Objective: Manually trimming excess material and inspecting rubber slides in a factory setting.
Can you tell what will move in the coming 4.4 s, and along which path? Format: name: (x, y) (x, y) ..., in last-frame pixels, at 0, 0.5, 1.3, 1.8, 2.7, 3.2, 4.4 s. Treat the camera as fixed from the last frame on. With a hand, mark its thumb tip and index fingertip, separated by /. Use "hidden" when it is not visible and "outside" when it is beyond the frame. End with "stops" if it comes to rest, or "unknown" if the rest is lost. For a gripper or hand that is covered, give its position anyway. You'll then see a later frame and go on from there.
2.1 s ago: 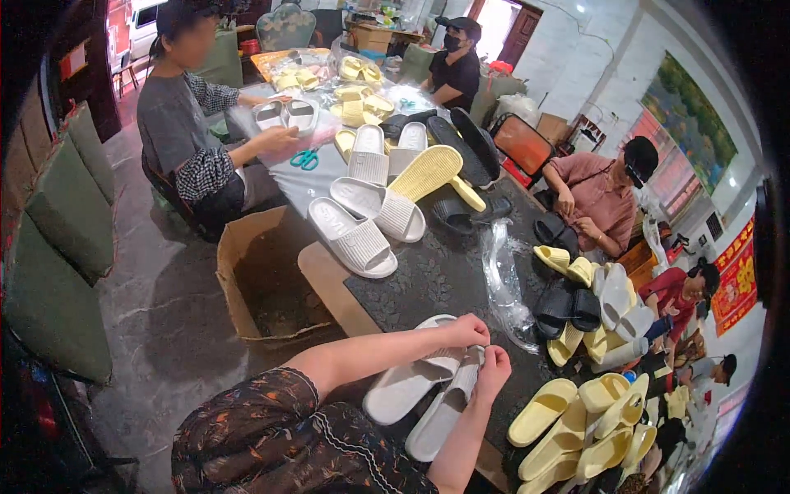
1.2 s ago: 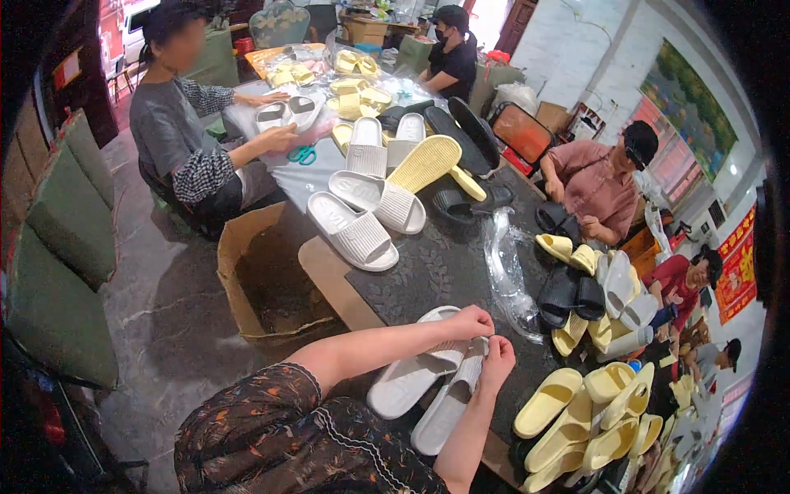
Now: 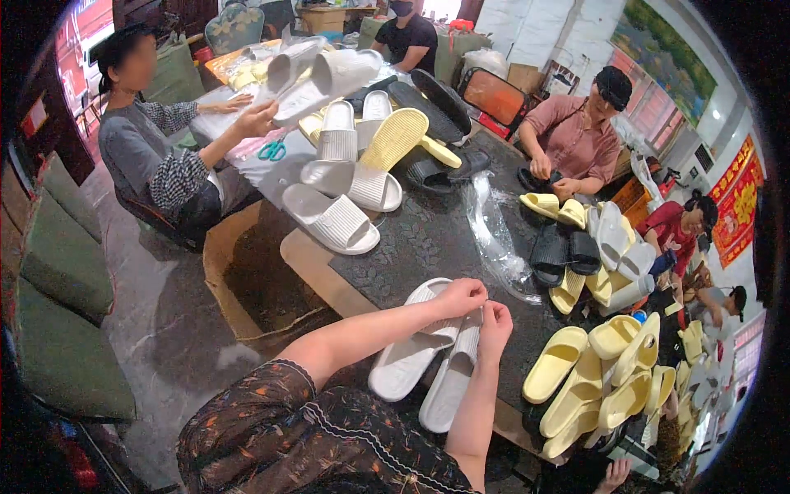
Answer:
pair of light grey ribbed slides: (431, 354) (436, 354) (440, 351) (441, 354) (462, 359) (500, 342) (573, 261)
pair of light grey ribbed slides: (342, 203) (342, 203) (342, 203) (382, 256) (414, 307) (404, 315) (414, 317)
left hand: (484, 297)/(481, 297) (481, 282)/(481, 284) (332, 204)/(339, 181) (397, 254)/(391, 230) (411, 318)/(408, 305) (418, 323)/(409, 311) (413, 321)/(400, 312)
right hand: (488, 303)/(486, 303) (487, 323)/(490, 324) (446, 349)/(458, 363) (433, 353)/(456, 358) (455, 374)/(466, 374) (510, 353)/(521, 345) (595, 275)/(594, 269)

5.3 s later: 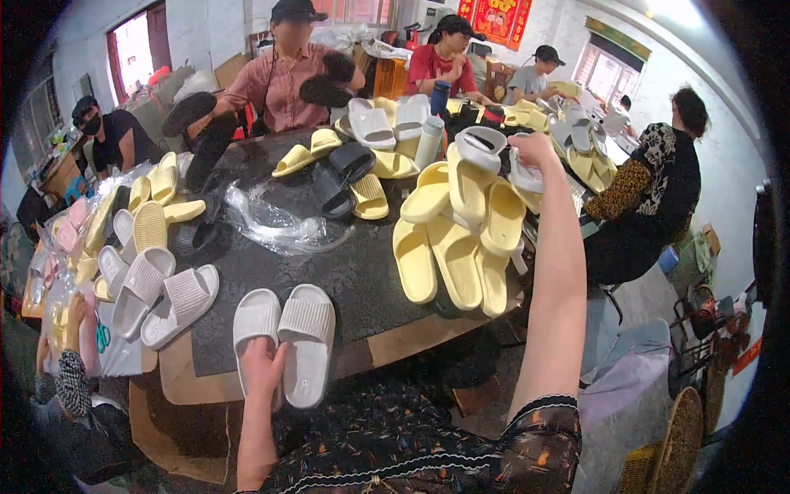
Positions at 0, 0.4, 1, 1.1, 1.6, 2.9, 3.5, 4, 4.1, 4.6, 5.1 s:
pair of light grey ribbed slides: (284, 343) (283, 345) (282, 344) (282, 345) (297, 343) (306, 349) stops
left hand: (285, 346)/(268, 351) (284, 346)/(268, 352) (282, 345)/(267, 351) (282, 346)/(267, 351) (297, 341)/(283, 347) (283, 308)/(276, 292) (285, 279)/(287, 279) (301, 293)/(300, 287) (294, 286)/(295, 283) stops
right hand: (504, 138)/(517, 152) (502, 144)/(508, 136) (536, 201)/(558, 195) (539, 202)/(563, 199) (423, 270)/(423, 261) (293, 289)/(299, 286) (302, 273)/(306, 275) (319, 261)/(320, 270) (313, 267)/(314, 273) (303, 278)/(306, 278) (307, 274)/(309, 274)

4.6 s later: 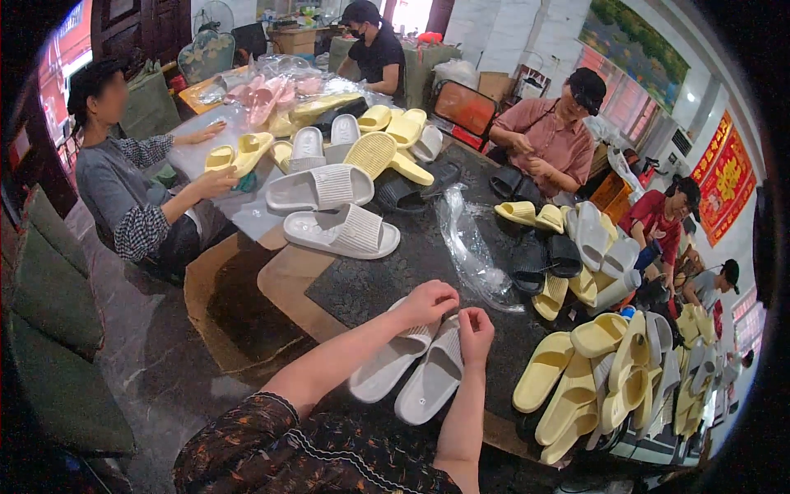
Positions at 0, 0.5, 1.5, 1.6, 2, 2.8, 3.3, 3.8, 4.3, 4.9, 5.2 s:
left hand: (454, 307)/(457, 301) (456, 308)/(455, 304) (457, 302)/(457, 301) (455, 303)/(455, 299) (458, 308)/(459, 304) (445, 287)/(443, 285) (451, 303)/(452, 298) stops

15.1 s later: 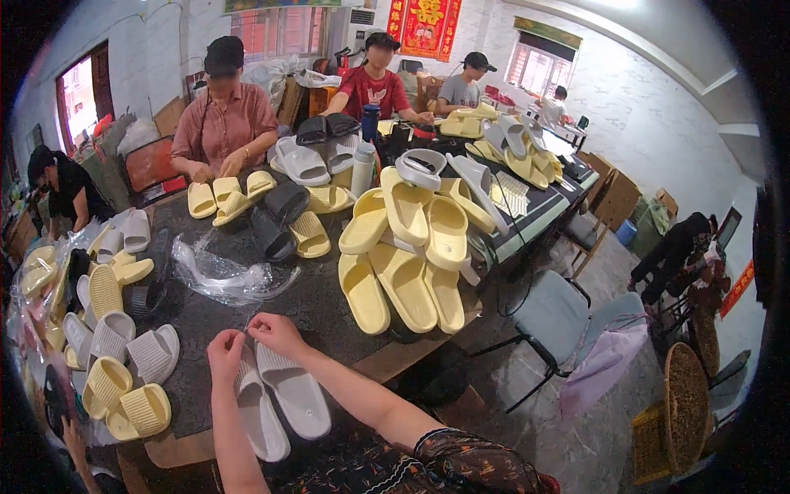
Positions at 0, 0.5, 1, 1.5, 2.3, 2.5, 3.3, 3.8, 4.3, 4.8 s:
pair of light grey ribbed slides: (279, 395) (279, 395) (279, 394) (278, 393) (278, 394) (277, 392) (276, 389) (275, 390) (275, 388) (307, 373)
pair of yellow ribbed slides: (123, 399) (123, 399) (123, 399) (123, 399) (123, 399) (123, 399) (123, 399) (126, 400) (178, 409) (244, 408)
left hand: (240, 335)/(239, 335) (241, 336)/(240, 336) (240, 337)/(240, 336) (240, 335)/(239, 334) (241, 335)/(240, 333) (241, 332)/(241, 332) (239, 327)/(236, 325) (122, 416)/(98, 402) (172, 406)/(147, 391) (239, 409)/(203, 386)
right hand: (252, 327)/(255, 326) (254, 324)/(256, 323) (250, 330)/(253, 328) (252, 327)/(254, 325) (251, 326)/(254, 323) (251, 329)/(254, 326) (259, 316)/(260, 315) (258, 315)/(258, 308) (276, 400)/(299, 384) (297, 375)/(307, 364)

